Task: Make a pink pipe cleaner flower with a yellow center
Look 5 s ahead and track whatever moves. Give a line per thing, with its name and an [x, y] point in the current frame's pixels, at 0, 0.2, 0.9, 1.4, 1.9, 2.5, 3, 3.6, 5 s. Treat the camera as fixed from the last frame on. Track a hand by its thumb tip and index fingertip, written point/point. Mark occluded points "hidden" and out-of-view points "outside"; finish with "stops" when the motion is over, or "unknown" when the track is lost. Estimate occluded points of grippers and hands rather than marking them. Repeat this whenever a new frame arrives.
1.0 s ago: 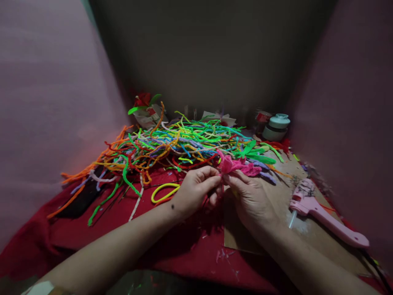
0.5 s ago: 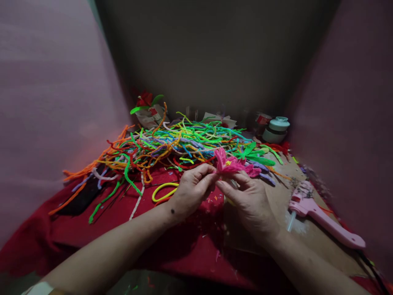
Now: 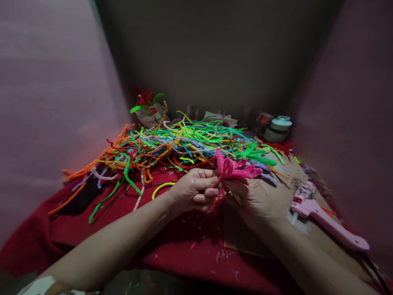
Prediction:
pink pipe cleaner flower: [233, 169] [236, 168] [239, 169] [236, 169] [237, 169] [236, 167] [234, 168] [235, 162] [243, 167]
left hand: [221, 178]/[217, 188] [223, 177]/[224, 190] [224, 182]/[220, 194] [224, 182]/[221, 194] [225, 188]/[225, 187] [222, 180]/[219, 193] [225, 187]/[219, 195] [221, 178]/[223, 190] [226, 181]/[223, 172]
right hand: [225, 182]/[222, 179] [228, 179]/[226, 179] [227, 183]/[229, 183] [226, 186]/[225, 179] [228, 179]/[226, 181] [223, 182]/[221, 177] [227, 181]/[224, 176] [222, 176]/[218, 174] [241, 176]/[231, 177]

